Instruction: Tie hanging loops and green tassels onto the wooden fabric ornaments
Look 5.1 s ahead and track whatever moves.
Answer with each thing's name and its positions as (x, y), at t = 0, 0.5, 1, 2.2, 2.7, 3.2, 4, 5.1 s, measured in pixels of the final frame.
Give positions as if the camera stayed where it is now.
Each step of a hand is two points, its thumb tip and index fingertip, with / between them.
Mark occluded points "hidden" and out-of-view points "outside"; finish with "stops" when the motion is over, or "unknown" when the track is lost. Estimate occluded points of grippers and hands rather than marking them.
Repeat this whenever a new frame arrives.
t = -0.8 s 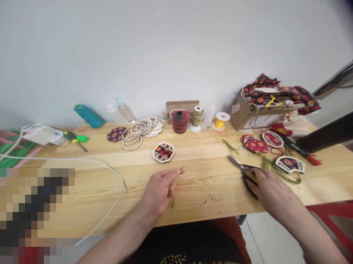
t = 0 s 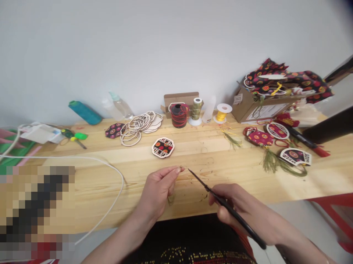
black scissors: (222, 202) (211, 199) (208, 196) (241, 171) stops
green thread tassel: (173, 188) (174, 186) (172, 188) (183, 181) (184, 187) (191, 188) (160, 186) (184, 174)
left hand: (180, 168)/(183, 168) (182, 175)/(186, 173) (176, 172)/(179, 172) (185, 171)/(191, 175) (184, 179)/(190, 190) (190, 186)/(196, 185) (164, 170)/(167, 168) (186, 166)/(190, 167)
right hand: (214, 215)/(216, 210) (198, 206)/(213, 208) (200, 207)/(210, 209) (190, 184)/(188, 168) (191, 177)/(192, 184) (195, 179)/(196, 190) (183, 169)/(181, 171) (193, 178)/(190, 181)

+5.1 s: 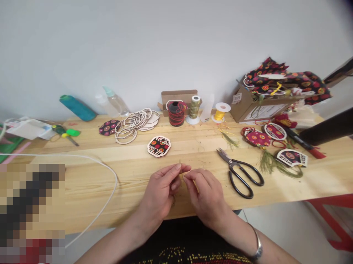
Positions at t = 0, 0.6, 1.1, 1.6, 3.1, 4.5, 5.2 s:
green thread tassel: (180, 175) (178, 175) (175, 183) (188, 176) (207, 160) (188, 170) (187, 171)
left hand: (182, 166)/(186, 167) (181, 165)/(185, 167) (182, 167)/(186, 169) (189, 175)/(193, 181) (182, 173)/(183, 160) (188, 173)/(189, 174) (186, 173)/(188, 176)
right hand: (188, 178)/(185, 181) (187, 181)/(184, 184) (196, 173)/(191, 167) (189, 176)/(187, 173) (219, 144)/(221, 152) (185, 228)/(185, 234) (191, 247)/(185, 237)

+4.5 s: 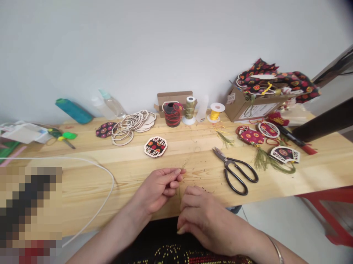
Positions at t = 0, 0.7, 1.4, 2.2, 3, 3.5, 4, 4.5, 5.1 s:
black scissors: (234, 168) (234, 168) (234, 168) (231, 167) (212, 194) (208, 191) (208, 192) (221, 217) (234, 166)
green thread tassel: (183, 169) (182, 170) (182, 182) (175, 187) (174, 187) (175, 189) (173, 187) (170, 184) (172, 187)
left hand: (183, 172)/(184, 173) (181, 172)/(183, 175) (186, 176)/(185, 187) (179, 169)/(180, 171) (180, 168)/(182, 169) (182, 171)/(186, 172) (177, 166)/(179, 167) (171, 162)/(171, 162) (175, 164)/(179, 166)
right hand: (181, 225)/(181, 231) (185, 243)/(180, 234) (183, 171)/(184, 175) (239, 175)/(234, 162) (202, 201)/(213, 205) (198, 195)/(212, 200) (199, 199)/(211, 203) (213, 223)/(224, 219) (235, 169)/(237, 164)

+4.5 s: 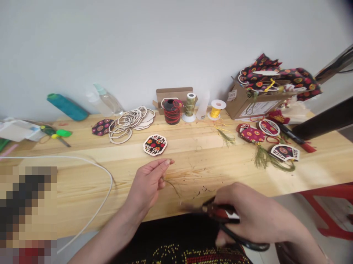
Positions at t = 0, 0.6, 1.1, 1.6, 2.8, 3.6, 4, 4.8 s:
black scissors: (223, 217) (235, 165) (241, 167) stops
green thread tassel: (171, 183) (173, 186) (178, 190) (180, 191) (175, 186) (173, 167) (180, 170) (181, 170)
left hand: (172, 161)/(172, 161) (176, 163)/(180, 165) (184, 168)/(183, 177) (178, 164)/(186, 171) (176, 168)/(177, 169) (177, 157)/(181, 159) (181, 159)/(183, 154) (182, 161)/(185, 159)
right hand: (215, 222)/(227, 218) (236, 167)/(238, 163) (183, 171)/(180, 162) (185, 164)/(189, 173) (196, 167)/(191, 168) (191, 161)/(193, 168) (183, 163)/(182, 167) (182, 163)/(182, 170)

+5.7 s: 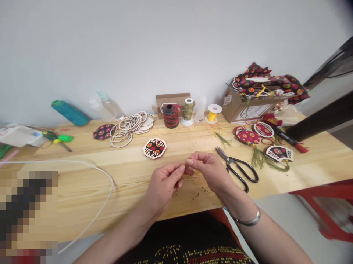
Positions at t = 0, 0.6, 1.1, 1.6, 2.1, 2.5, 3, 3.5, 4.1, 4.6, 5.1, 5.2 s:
green thread tassel: (186, 166) (189, 157) (192, 151) (186, 168) (182, 168) (179, 166) (178, 168) (180, 183) (181, 187) (181, 188) (182, 189) (182, 191)
left hand: (186, 166)/(192, 165) (186, 166)/(191, 168) (184, 170)/(191, 177) (187, 173)/(183, 179) (185, 169)/(187, 172) (182, 167)/(185, 169) (184, 168)/(184, 172) (186, 168)/(184, 176) (185, 171)/(180, 185) (182, 169)/(182, 175) (183, 169)/(185, 172) (182, 169)/(184, 172)
right hand: (186, 161)/(191, 167) (193, 144)/(197, 150) (191, 144)/(195, 151) (187, 183)/(186, 190) (189, 195)/(189, 205) (184, 215)/(186, 222) (185, 249)/(180, 241) (187, 172)/(182, 177) (179, 167)/(181, 170) (178, 164)/(182, 171) (179, 162)/(182, 169) (185, 159)/(184, 166)

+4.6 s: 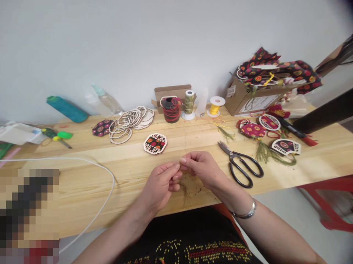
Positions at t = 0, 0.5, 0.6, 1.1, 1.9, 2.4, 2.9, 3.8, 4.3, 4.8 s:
black scissors: (238, 162) (238, 162) (238, 162) (235, 159) (222, 176) (210, 181) (206, 180) (225, 195) (240, 164) (242, 165)
left hand: (184, 164)/(183, 170) (185, 165)/(187, 168) (184, 164)/(186, 168) (179, 161)/(182, 163) (178, 159)/(181, 161) (175, 161)/(179, 160) (180, 165)/(183, 163) (172, 159)/(176, 161) (180, 162)/(185, 167) (183, 164)/(185, 172)
right hand: (179, 160)/(184, 166) (180, 157)/(183, 165) (186, 154)/(186, 161) (239, 165)/(236, 158) (215, 181)/(220, 177) (201, 189)/(216, 190) (196, 185)/(208, 189) (221, 199)/(229, 197) (239, 165)/(245, 168) (182, 170)/(179, 161)

